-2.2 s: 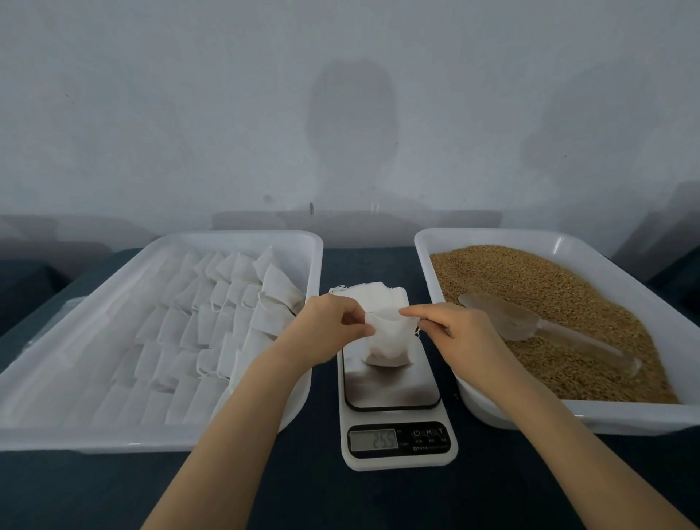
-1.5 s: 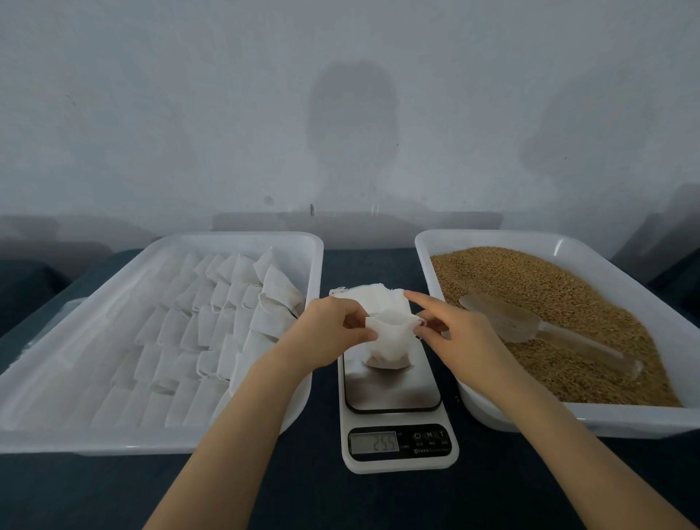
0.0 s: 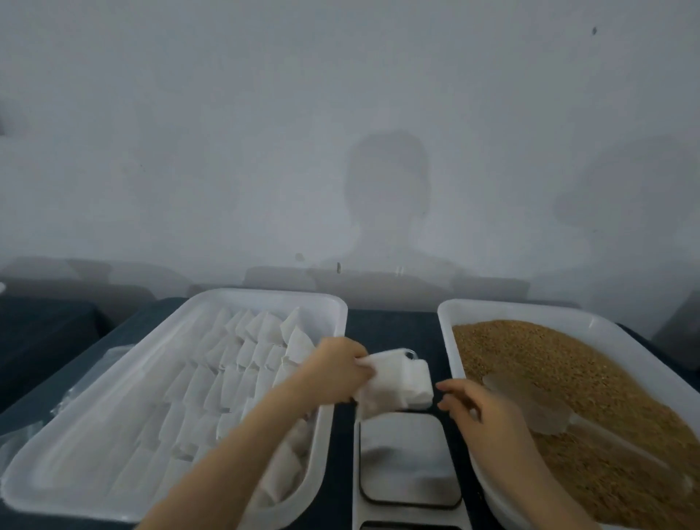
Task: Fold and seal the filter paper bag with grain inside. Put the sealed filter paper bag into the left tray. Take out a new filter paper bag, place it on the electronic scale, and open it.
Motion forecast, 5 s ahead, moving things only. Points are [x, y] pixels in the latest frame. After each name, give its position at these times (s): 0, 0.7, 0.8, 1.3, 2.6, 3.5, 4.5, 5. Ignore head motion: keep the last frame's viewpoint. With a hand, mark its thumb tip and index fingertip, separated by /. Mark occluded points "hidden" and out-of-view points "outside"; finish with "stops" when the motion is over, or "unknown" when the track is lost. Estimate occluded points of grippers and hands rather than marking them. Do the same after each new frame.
white filter paper bag: [382, 387] [308, 324] [307, 325] hidden [308, 334] stops
white filter paper bag: hidden hidden hidden hidden [408, 416] [419, 420] [422, 425] [420, 399]
left hand: [367, 364]/[356, 377] [297, 328]/[294, 333] [298, 328]/[293, 334] [323, 304]/[323, 293] [396, 388]/[386, 369] [437, 415]/[424, 408] [409, 408]/[411, 415] [391, 371]/[382, 354]
right hand: [443, 398]/[433, 386] [448, 400]/[433, 382] [448, 399]/[433, 381] [455, 392]/[440, 379] [411, 432]/[414, 412] [424, 414]/[442, 426] [434, 414]/[428, 420] [451, 405]/[447, 415]

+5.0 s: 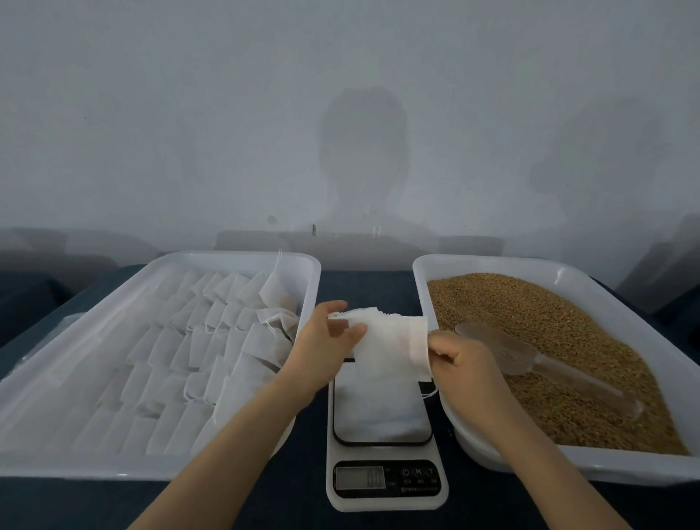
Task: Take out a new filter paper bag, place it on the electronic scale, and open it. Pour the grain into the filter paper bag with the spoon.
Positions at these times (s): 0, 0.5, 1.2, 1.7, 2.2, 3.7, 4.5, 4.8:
white filter paper bag: [392, 349] [397, 344] [393, 357] [382, 355] [383, 361] [385, 377] stops
clear plastic scoop: [529, 360] [529, 360] [529, 360] [537, 351] [641, 361] [560, 348] [474, 348] [474, 342]
left hand: [362, 323]/[353, 308] [392, 337]/[371, 295] [407, 376]/[397, 336] [411, 375]/[390, 336] [410, 377]/[396, 335] [413, 391]/[407, 341] [410, 385]/[400, 349] [418, 387]/[405, 351]
right hand: [421, 352]/[418, 362] [429, 350]/[447, 377] [456, 323]/[443, 324] [558, 357]/[560, 356] outside/[691, 358] [592, 357]/[566, 331] [500, 336]/[468, 323] [493, 319]/[464, 314]

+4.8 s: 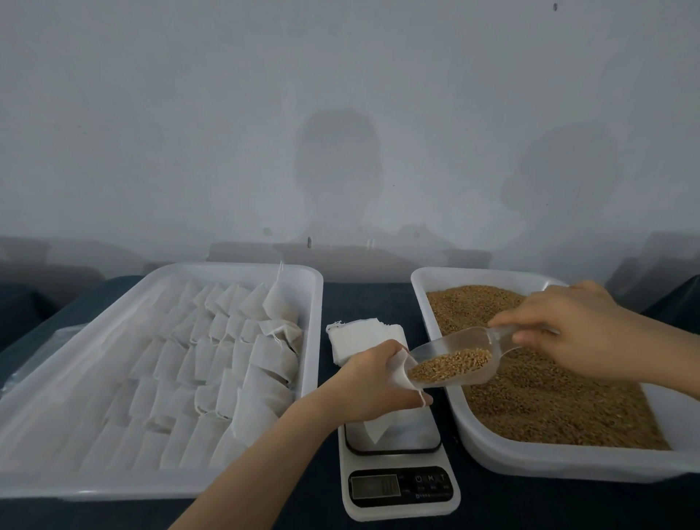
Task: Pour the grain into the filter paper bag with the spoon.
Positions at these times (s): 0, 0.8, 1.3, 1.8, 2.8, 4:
clear plastic scoop: [485, 350] [471, 332] [447, 322] [490, 290] [556, 372] [571, 359]
left hand: [431, 395]/[415, 360] [432, 388]/[421, 356] [422, 380]/[404, 351] stops
right hand: [501, 328]/[474, 323] [484, 298]/[463, 304] [482, 305]/[453, 305] [533, 283]/[512, 264] [582, 368]/[559, 350] [618, 371]/[592, 346]

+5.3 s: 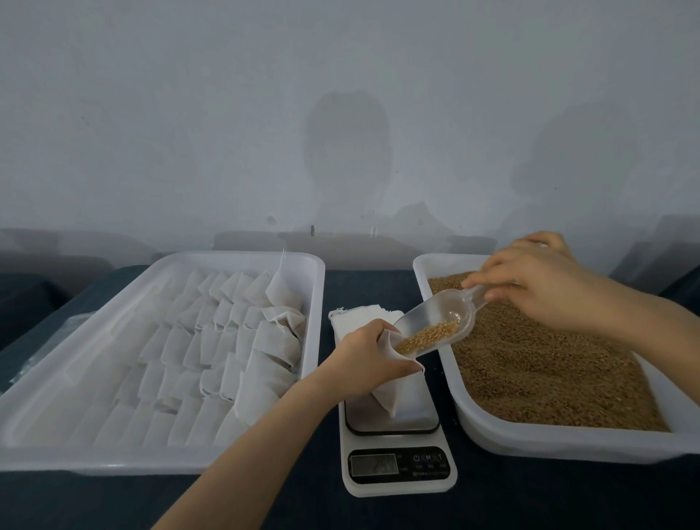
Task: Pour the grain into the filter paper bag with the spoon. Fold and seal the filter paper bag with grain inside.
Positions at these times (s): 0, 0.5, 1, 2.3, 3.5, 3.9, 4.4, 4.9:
clear plastic scoop: [459, 309] [436, 306] [439, 308] [528, 367] [484, 316] [460, 309] [437, 303] [509, 324]
right hand: [477, 289]/[452, 280] [483, 275]/[448, 278] [490, 279]/[452, 277] [548, 362]/[527, 347] [513, 308]/[491, 293] [488, 297]/[463, 287] [493, 283]/[449, 279] [530, 329]/[522, 318]

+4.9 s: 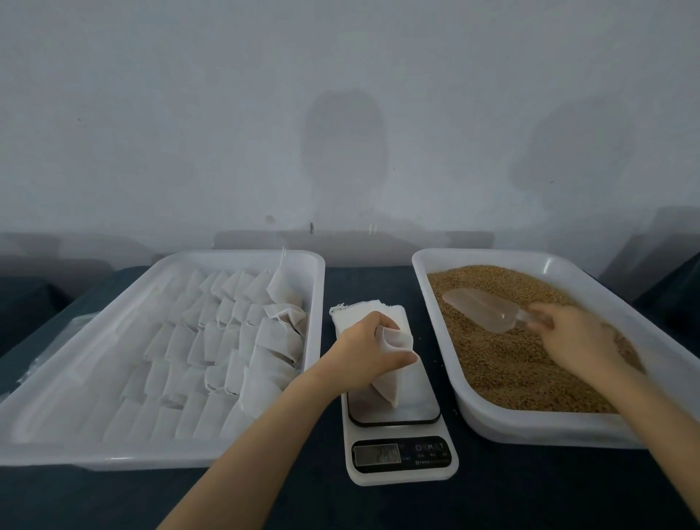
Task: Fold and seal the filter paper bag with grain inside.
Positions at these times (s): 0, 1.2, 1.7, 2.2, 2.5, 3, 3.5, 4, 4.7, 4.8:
white filter paper bag: [390, 372] [393, 369] [399, 353] [391, 363] [393, 363] [392, 363] [392, 362] [395, 372] [297, 280] [294, 287]
clear plastic scoop: [507, 315] [512, 336] stops
left hand: [416, 350]/[397, 324] [395, 345]/[394, 331] [379, 332]/[378, 332] [372, 345]/[373, 340] [372, 346]/[371, 336] [372, 348]/[371, 336] [373, 346]/[371, 335] [392, 361]/[386, 365] [289, 274]/[287, 282] [287, 281]/[283, 289]
right hand: [528, 320]/[521, 309] [407, 346]/[400, 338] [421, 329]/[416, 328] [414, 341]/[408, 332] [416, 341]/[409, 328] [417, 341]/[408, 328] [416, 342]/[409, 330] [409, 347]/[402, 348] [428, 328]/[414, 323] [428, 327]/[414, 322]

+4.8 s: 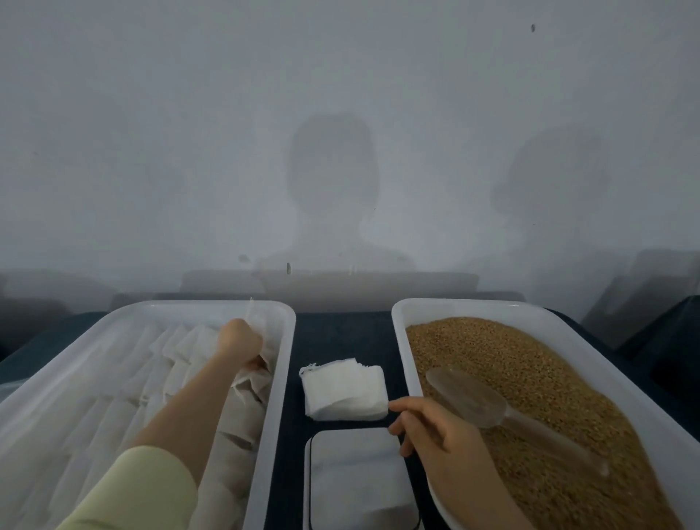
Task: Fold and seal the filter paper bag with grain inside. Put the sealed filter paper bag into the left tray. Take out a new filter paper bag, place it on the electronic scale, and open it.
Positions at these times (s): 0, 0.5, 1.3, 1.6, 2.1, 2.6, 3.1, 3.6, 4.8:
white filter paper bag: hidden hidden [356, 385] [356, 384] [340, 353] [349, 406] [365, 438] [367, 438] [367, 419]
left hand: [253, 337]/[248, 346] [334, 343]/[325, 340] [319, 395]/[321, 388] [331, 381]/[324, 384] [323, 334]/[328, 345] [338, 398]/[338, 392] [362, 413]/[365, 426] [353, 421]/[350, 433] [388, 462]/[348, 351]
right hand: [403, 416]/[387, 412] [410, 413]/[391, 411] [413, 415]/[393, 412] [413, 415]/[393, 414] [395, 415]/[385, 397] [358, 438]/[356, 426] [362, 435]/[365, 449] [378, 425]/[374, 423] [397, 430]/[396, 453]

